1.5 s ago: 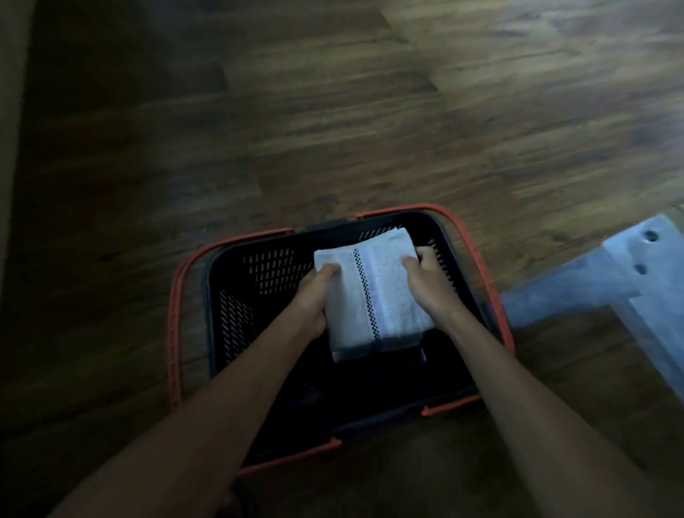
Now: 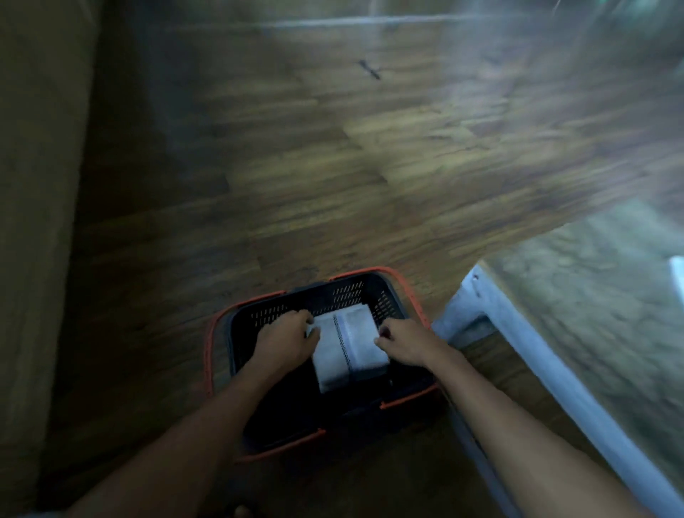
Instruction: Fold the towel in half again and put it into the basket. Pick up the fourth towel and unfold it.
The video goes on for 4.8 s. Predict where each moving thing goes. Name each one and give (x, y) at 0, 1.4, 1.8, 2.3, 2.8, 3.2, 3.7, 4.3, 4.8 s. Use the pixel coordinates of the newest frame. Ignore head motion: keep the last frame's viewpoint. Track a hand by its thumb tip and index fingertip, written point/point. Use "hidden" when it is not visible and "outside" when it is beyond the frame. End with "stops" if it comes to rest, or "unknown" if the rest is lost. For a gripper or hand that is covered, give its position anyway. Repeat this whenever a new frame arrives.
white towel with checkered stripe: (678, 276) (678, 276) outside outside hidden hidden hidden hidden hidden
left hand: (319, 324)/(313, 319) outside outside unknown
right hand: (375, 337)/(380, 331) outside outside unknown

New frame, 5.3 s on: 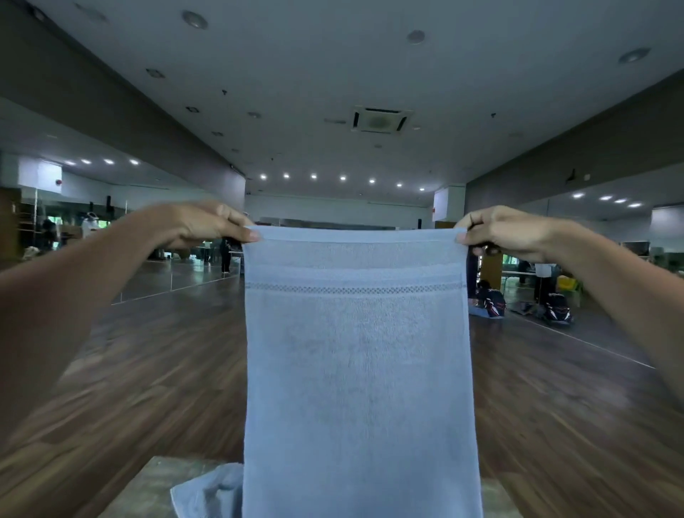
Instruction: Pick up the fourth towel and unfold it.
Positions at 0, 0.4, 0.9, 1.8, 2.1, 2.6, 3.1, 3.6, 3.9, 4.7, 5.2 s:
white towel with checkered stripe: (360, 390) (367, 420) (358, 516) outside outside outside outside outside outside (378, 508) outside
left hand: (262, 243)/(257, 242) (293, 269)/(292, 266) (288, 430)/(292, 430) outside outside outside outside outside (303, 424)/(296, 429) (287, 449)/(282, 430) (284, 461)/(288, 459)
right hand: (461, 240)/(456, 244) (462, 274)/(456, 276) (451, 448)/(448, 447) outside outside outside outside outside (466, 442)/(465, 444) (472, 443)/(471, 444) (445, 476)/(442, 475)

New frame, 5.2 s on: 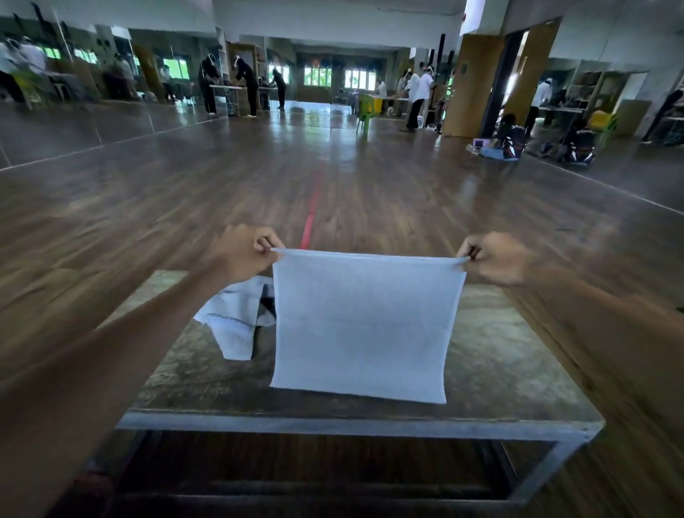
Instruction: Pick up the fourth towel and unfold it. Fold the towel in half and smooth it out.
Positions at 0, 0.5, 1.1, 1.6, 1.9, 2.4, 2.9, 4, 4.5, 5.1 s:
white towel with checkered stripe: (366, 326) (358, 353) (355, 381) (356, 384) (356, 386) (355, 385) (362, 349) (366, 374) (360, 385) (358, 379)
left hand: (278, 257)/(282, 254) (278, 364)/(279, 359) (266, 412)/(268, 410) (270, 355)/(270, 352) (263, 413)/(268, 406) (269, 400)/(260, 398) (270, 298)/(276, 300) (273, 330)/(278, 330) (283, 340)/(286, 344) (337, 380)/(330, 365)
right hand: (463, 270)/(461, 268) (441, 388)/(436, 382) (437, 438)/(441, 417) (448, 368)/(445, 362) (444, 428)/(442, 422) (449, 411)/(449, 401) (465, 314)/(466, 320) (465, 345)/(458, 345) (431, 344)/(426, 347) (355, 382)/(364, 364)

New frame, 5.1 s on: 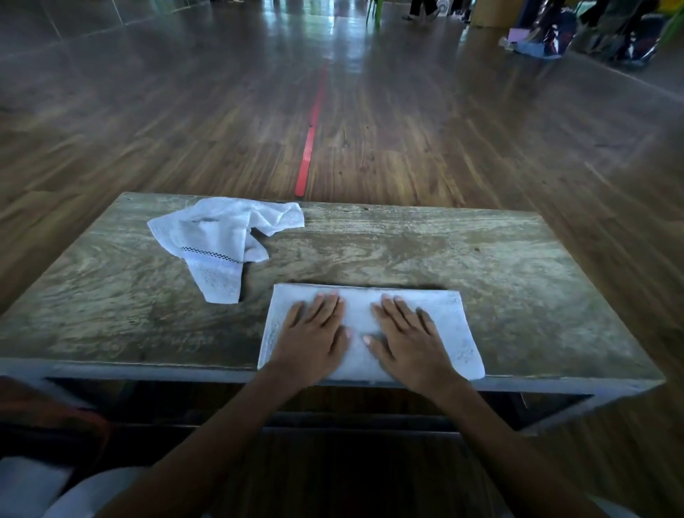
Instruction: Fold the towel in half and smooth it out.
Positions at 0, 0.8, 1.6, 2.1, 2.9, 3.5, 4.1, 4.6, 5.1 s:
white towel with checkered stripe: (367, 331) (367, 331) (364, 326) (347, 318) (315, 318) (338, 334) (380, 326) (378, 317) (378, 317)
left hand: (343, 330)/(335, 309) (316, 315)/(298, 293) (471, 370)/(462, 362) (398, 318)/(389, 331) (256, 336)/(247, 354) (277, 321)/(273, 325) (338, 280)/(342, 285) (356, 313)/(351, 283) (322, 316)/(311, 311)
right hand: (366, 333)/(376, 309) (460, 296)/(455, 282) (453, 300)/(449, 296) (436, 252)/(428, 252) (290, 268)/(290, 270) (325, 282)/(317, 281) (408, 282)/(406, 284) (387, 322)/(391, 286) (404, 297)/(412, 268)

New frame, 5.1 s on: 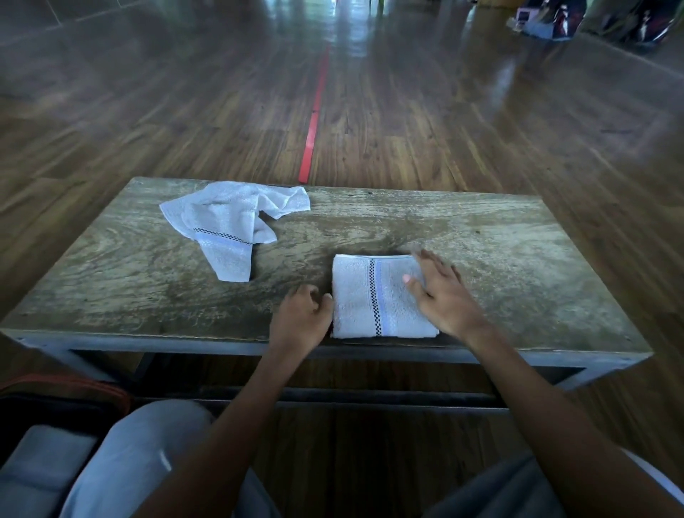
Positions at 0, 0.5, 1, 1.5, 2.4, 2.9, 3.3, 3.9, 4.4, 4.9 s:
left hand: (329, 292)/(318, 289) (355, 322)/(351, 324) (359, 329)/(360, 331) (346, 319)/(341, 321) (393, 298)/(385, 268) (387, 291)/(377, 262) (382, 287)/(371, 260) (373, 293)/(363, 263) (370, 289)/(354, 259) (355, 259)/(354, 253)
right hand: (406, 275)/(414, 248) (370, 294)/(372, 263) (366, 291)/(366, 265) (367, 291)/(366, 265) (434, 318)/(434, 321) (418, 308)/(417, 318) (426, 291)/(432, 326) (419, 296)/(450, 329) (395, 293)/(404, 263) (411, 259)/(413, 253)

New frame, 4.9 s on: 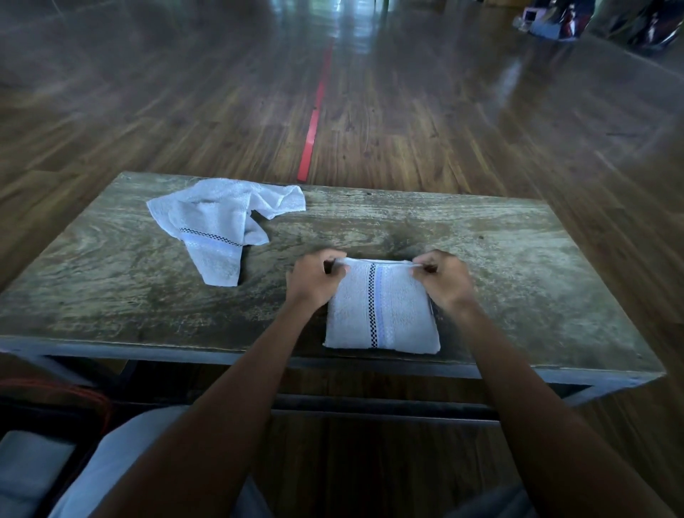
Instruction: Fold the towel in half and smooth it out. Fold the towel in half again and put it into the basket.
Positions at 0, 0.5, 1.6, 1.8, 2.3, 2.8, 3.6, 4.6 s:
white towel with checkered stripe: (381, 304) (381, 304) (376, 301) (376, 301) (376, 301) (376, 301) (243, 317) outside
left hand: (350, 265)/(349, 258) (350, 259)/(348, 259) (313, 275)/(321, 283) (330, 329)/(332, 335) (345, 299)/(338, 285) (350, 288)/(333, 264) (177, 315)/(159, 283) outside
right hand: (410, 266)/(412, 260) (409, 262)/(412, 264) (361, 304)/(374, 266) (359, 301)/(374, 263) (399, 301)/(402, 266) (411, 302)/(427, 310) (311, 292)/(290, 264) outside

